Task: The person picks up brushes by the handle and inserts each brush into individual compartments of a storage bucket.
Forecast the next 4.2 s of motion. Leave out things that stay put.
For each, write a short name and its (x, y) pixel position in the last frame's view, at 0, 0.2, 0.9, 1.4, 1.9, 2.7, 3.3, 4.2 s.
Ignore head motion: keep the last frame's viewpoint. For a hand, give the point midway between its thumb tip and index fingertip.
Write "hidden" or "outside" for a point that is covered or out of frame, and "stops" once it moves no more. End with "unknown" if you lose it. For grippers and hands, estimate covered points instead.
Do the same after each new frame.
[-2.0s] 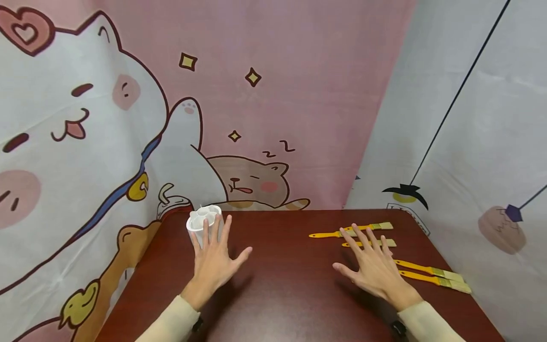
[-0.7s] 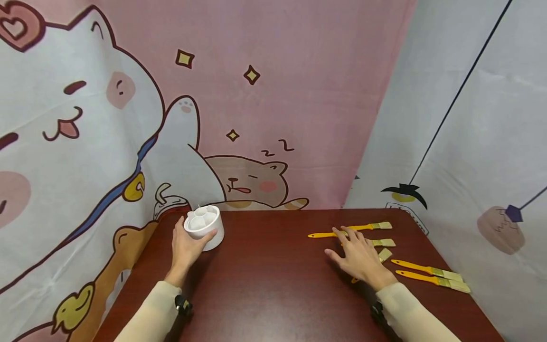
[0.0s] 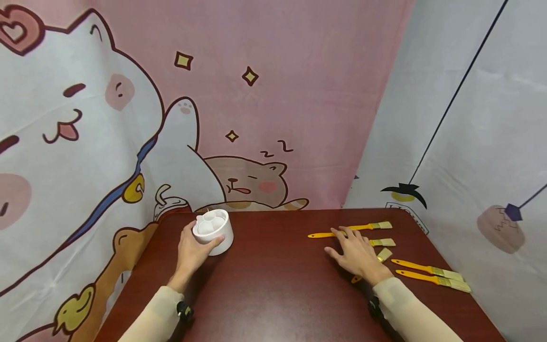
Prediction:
white round compartment bucket: (214, 232) (218, 234) (238, 243) (257, 252) (273, 263) (283, 268) stops
left hand: (213, 230) (217, 232) (238, 241) (258, 250) (275, 260) (284, 265) stops

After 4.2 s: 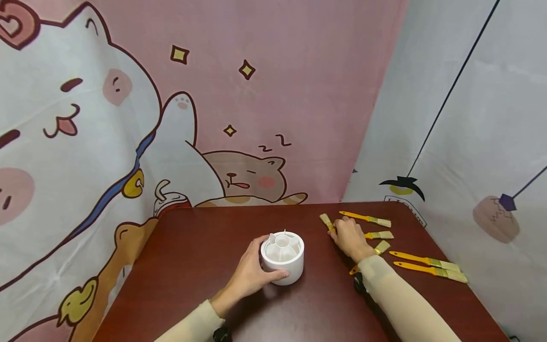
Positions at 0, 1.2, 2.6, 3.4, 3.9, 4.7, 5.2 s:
yellow-handled paintbrush: (332, 229) (330, 228) (329, 228) (317, 226) (303, 225) (288, 246) (285, 254)
right hand: (339, 233) (337, 230) (331, 221) (321, 221) (308, 223) (295, 248) (292, 258)

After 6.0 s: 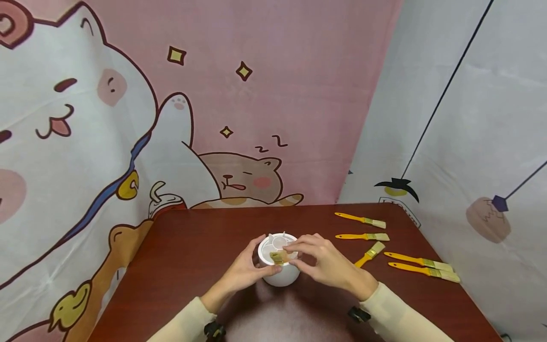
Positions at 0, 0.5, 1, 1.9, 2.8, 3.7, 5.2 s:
yellow-handled paintbrush: (279, 257) (267, 252) stops
yellow-handled paintbrush: (368, 256) (368, 256) (368, 256) (366, 258) (367, 258) (367, 255) (350, 245)
right hand: (294, 259) (321, 247) (355, 243) (379, 252) (377, 257) (374, 243) (350, 236)

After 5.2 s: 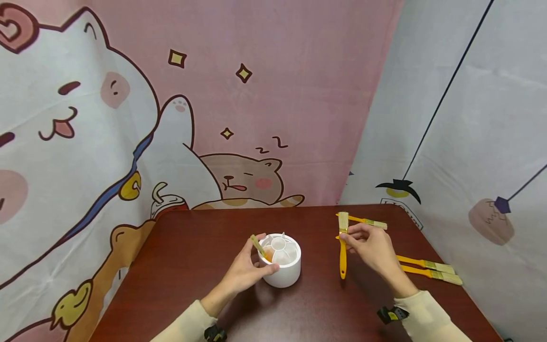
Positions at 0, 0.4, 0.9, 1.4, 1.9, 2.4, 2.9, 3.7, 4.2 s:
yellow-handled paintbrush: (343, 245) (335, 244) (325, 241) (316, 240) (301, 240) (285, 244) (281, 246) (278, 254) (275, 258)
right hand: (350, 237) (342, 237) (333, 236) (324, 237) (312, 240) (298, 245) (291, 248) (289, 257) (288, 262)

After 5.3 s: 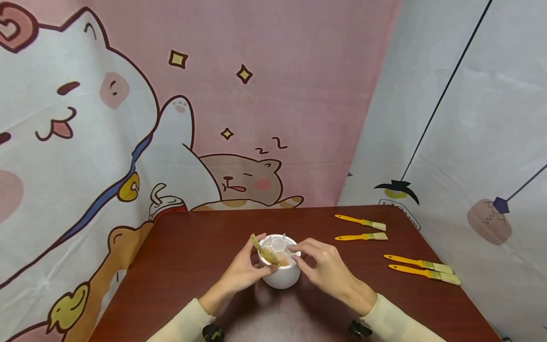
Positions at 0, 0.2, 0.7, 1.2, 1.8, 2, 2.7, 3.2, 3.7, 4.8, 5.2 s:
yellow-handled paintbrush: (362, 237) (362, 237) (362, 237) (362, 237) (362, 237) (353, 235) (354, 241) (366, 245) (373, 241) (377, 233) (374, 235)
right hand: (297, 255) (306, 249) (336, 233) (358, 228) (369, 232) (369, 233) (368, 236) (369, 239) stops

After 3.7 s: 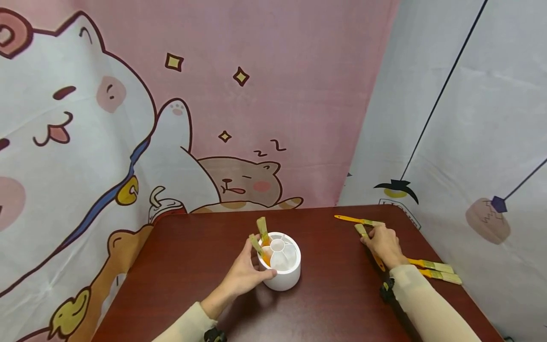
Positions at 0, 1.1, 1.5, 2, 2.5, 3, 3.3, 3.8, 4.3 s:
yellow-handled paintbrush: (370, 246) (370, 240) (368, 242) (371, 243) (367, 242) (362, 240) (357, 239) (350, 240) (340, 242)
right hand: (373, 239) (371, 240) (371, 240) (370, 241) (365, 239) (360, 237) (355, 236) (348, 238) (340, 237)

